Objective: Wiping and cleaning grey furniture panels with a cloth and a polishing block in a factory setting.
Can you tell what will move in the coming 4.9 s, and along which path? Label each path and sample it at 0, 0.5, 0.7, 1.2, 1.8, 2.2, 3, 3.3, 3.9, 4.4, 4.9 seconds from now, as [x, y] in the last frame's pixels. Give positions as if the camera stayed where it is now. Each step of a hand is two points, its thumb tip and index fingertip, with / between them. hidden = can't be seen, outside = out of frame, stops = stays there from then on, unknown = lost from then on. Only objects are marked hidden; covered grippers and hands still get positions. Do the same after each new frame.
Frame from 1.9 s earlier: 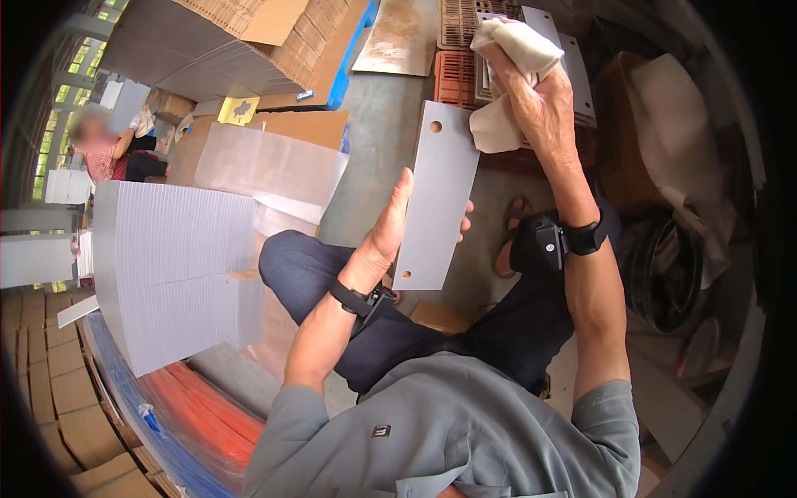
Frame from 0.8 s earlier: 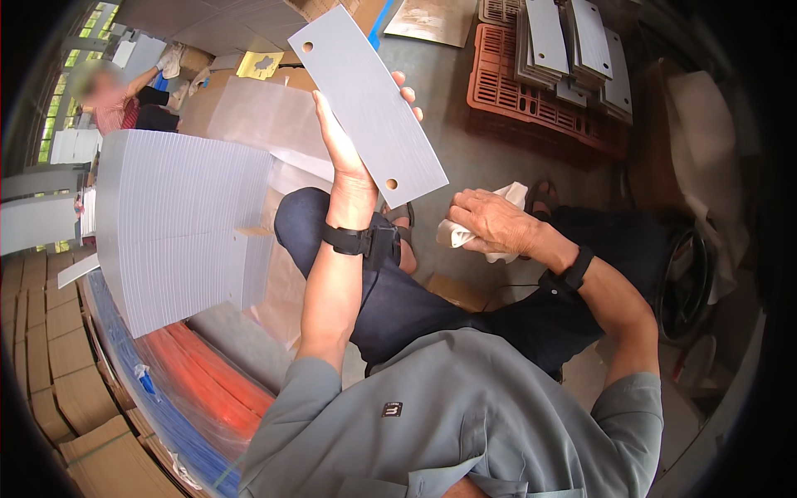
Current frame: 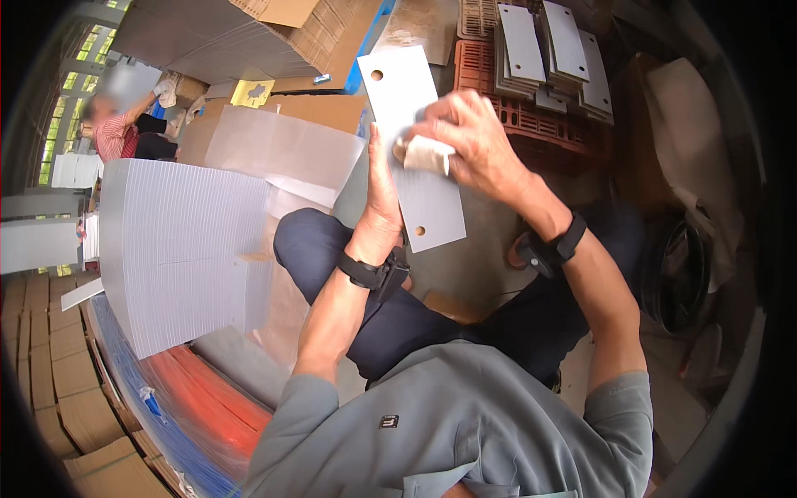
cream wiping cloth: [427, 153] [437, 222] [474, 232] [479, 204] [414, 168] [496, 91] [435, 191] [478, 240] [493, 212] [482, 202] [479, 206]
grey panel with two holes: [412, 147] [377, 135] [366, 135] [368, 131] [405, 178] [411, 170] [390, 160] [374, 168] [375, 127] [254, 147] [245, 278]
left hand: [360, 122]/[418, 108] [334, 123]/[394, 107] [315, 126]/[368, 103] [317, 125]/[348, 109] [393, 176]/[426, 177] [419, 159]/[447, 174] [395, 145]/[417, 153] [382, 149]/[401, 156] [338, 131]/[349, 136] [189, 193]/[187, 175] [225, 282]/[222, 270]
right hand: [439, 148]/[415, 135] [437, 233]/[411, 232] [466, 257]/[449, 257] [487, 209]/[469, 201] [414, 147]/[378, 128] [487, 65]/[480, 49] [414, 263]/[389, 253] [471, 264]/[458, 263] [491, 222]/[484, 215] [488, 208]/[480, 198] [489, 212]/[482, 203]

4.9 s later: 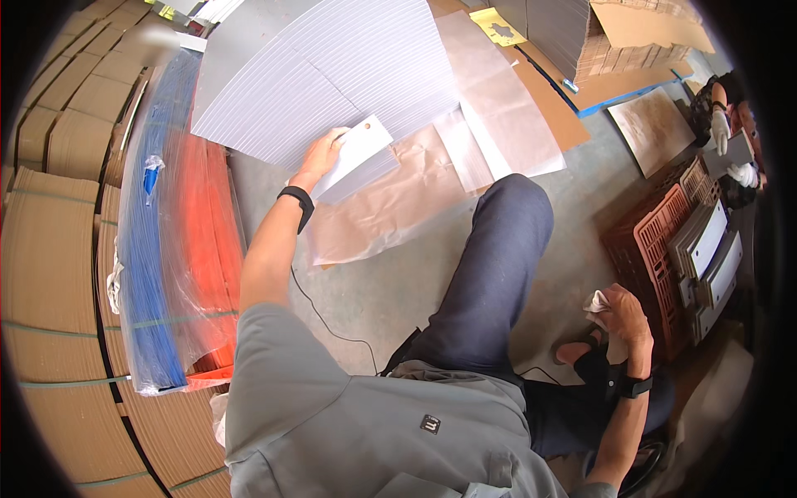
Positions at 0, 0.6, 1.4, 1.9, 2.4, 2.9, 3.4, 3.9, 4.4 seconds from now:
cream wiping cloth: [599, 304] [596, 303] [609, 306] [606, 294] [605, 297] [641, 323] [686, 311] [686, 285] [681, 271]
grey panel with two holes: [709, 238] [709, 238] [709, 238] [709, 238] [709, 238] [704, 236] [700, 235] [650, 315] [627, 304]
left hand: [343, 141]/[348, 128] [368, 155]/[356, 137] [348, 180]/[322, 171] [313, 194]/[303, 184] [546, 126]/[538, 101] [689, 245]/[675, 211] [674, 224]/[669, 221] [592, 299]/[593, 289] [594, 305]/[597, 281]
right hand: [600, 315]/[602, 304] [596, 310]/[599, 302] [606, 314]/[611, 302] [603, 302]/[607, 292] [603, 303]/[609, 295] [640, 327]/[645, 321] [678, 316]/[689, 309] [700, 272]/[694, 263] [697, 254]/[692, 243]

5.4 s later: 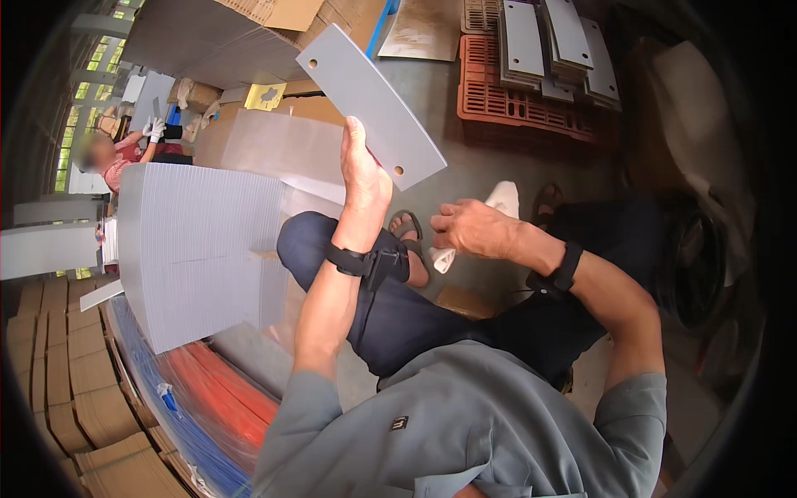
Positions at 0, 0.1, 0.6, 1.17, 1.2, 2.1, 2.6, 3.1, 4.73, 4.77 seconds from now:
cream wiping cloth: [479, 224] [463, 240] [402, 233] [501, 87] [499, 88] [495, 101] [490, 116] [474, 133] [537, 160] [542, 159]
grey panel with two holes: [372, 107] [358, 110] [361, 137] [413, 162] [409, 160] [306, 163] [279, 237] [318, 255] [265, 272] [265, 272]
left hand: [350, 122]/[366, 110] [341, 124]/[354, 107] [387, 155]/[403, 170] [432, 176]/[432, 201] [426, 173]/[429, 195] [282, 186]/[278, 170] [241, 248]/[251, 236] [310, 272]/[283, 259] [510, 70]/[485, 68] [514, 72]/[487, 69]
right hand: [450, 237]/[436, 231] [470, 236]/[458, 227] [413, 230]/[385, 214] [478, 30]/[469, 28] [476, 34]/[469, 31] [476, 79]/[466, 63] [475, 98]/[468, 86] [456, 120]/[450, 109] [523, 151]/[531, 144] [528, 150]/[537, 144]

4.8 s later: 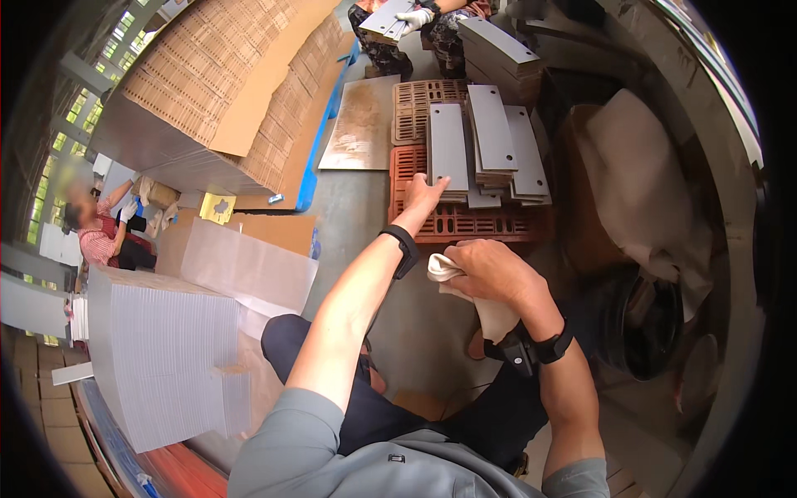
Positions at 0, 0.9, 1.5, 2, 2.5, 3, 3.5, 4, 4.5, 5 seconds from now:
cream wiping cloth: [468, 285] [438, 228] [375, 273] [409, 250] [367, 276] [370, 277] [361, 330] [364, 318] [431, 244] [359, 394]
grey panel with two holes: [448, 147] [440, 248] [365, 366] [354, 361] [356, 346] [361, 347] [339, 296] [377, 308] [362, 325] [319, 337]
left hand: [448, 180]/[423, 178] [418, 276]/[419, 263] [353, 348]/[399, 334] [317, 337]/[384, 329] [326, 326]/[381, 315] [334, 324]/[387, 315] [307, 294]/[349, 275] [336, 297]/[370, 268] [327, 306]/[364, 291] [327, 345]/[346, 309]
right hand: [454, 279]/[463, 271] [425, 216]/[426, 193] [351, 259]/[350, 241] [385, 231]/[393, 203] [354, 303]/[347, 238] [352, 294]/[351, 238] [349, 357]/[319, 322] [350, 314]/[332, 289] [422, 205]/[417, 199] [338, 397]/[309, 392]

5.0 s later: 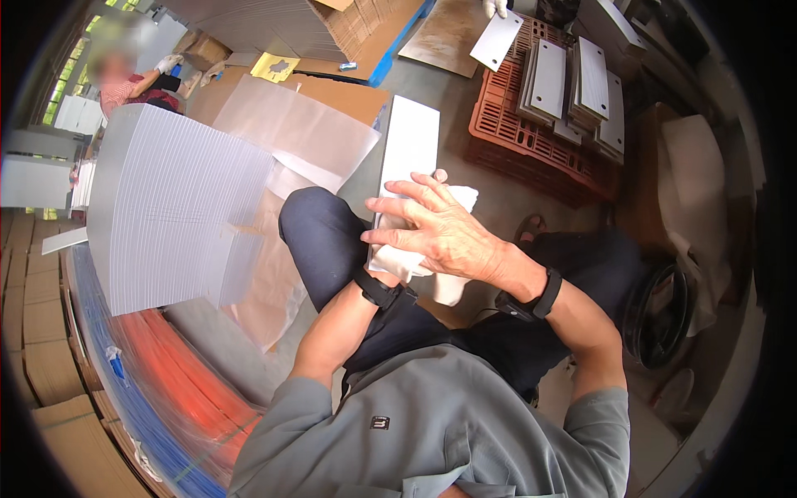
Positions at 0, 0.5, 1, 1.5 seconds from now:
cream wiping cloth: [430, 259] [488, 130] [439, 198] [468, 223]
grey panel with two holes: [406, 181] [446, 195] [395, 142] [373, 106]
left hand: [405, 197]/[431, 169] [414, 160]/[477, 176] [363, 140]/[416, 128] [320, 110]/[394, 87]
right hand: [401, 259]/[373, 242] [469, 105]/[472, 88] [417, 242]/[401, 232] [458, 204]/[461, 192]

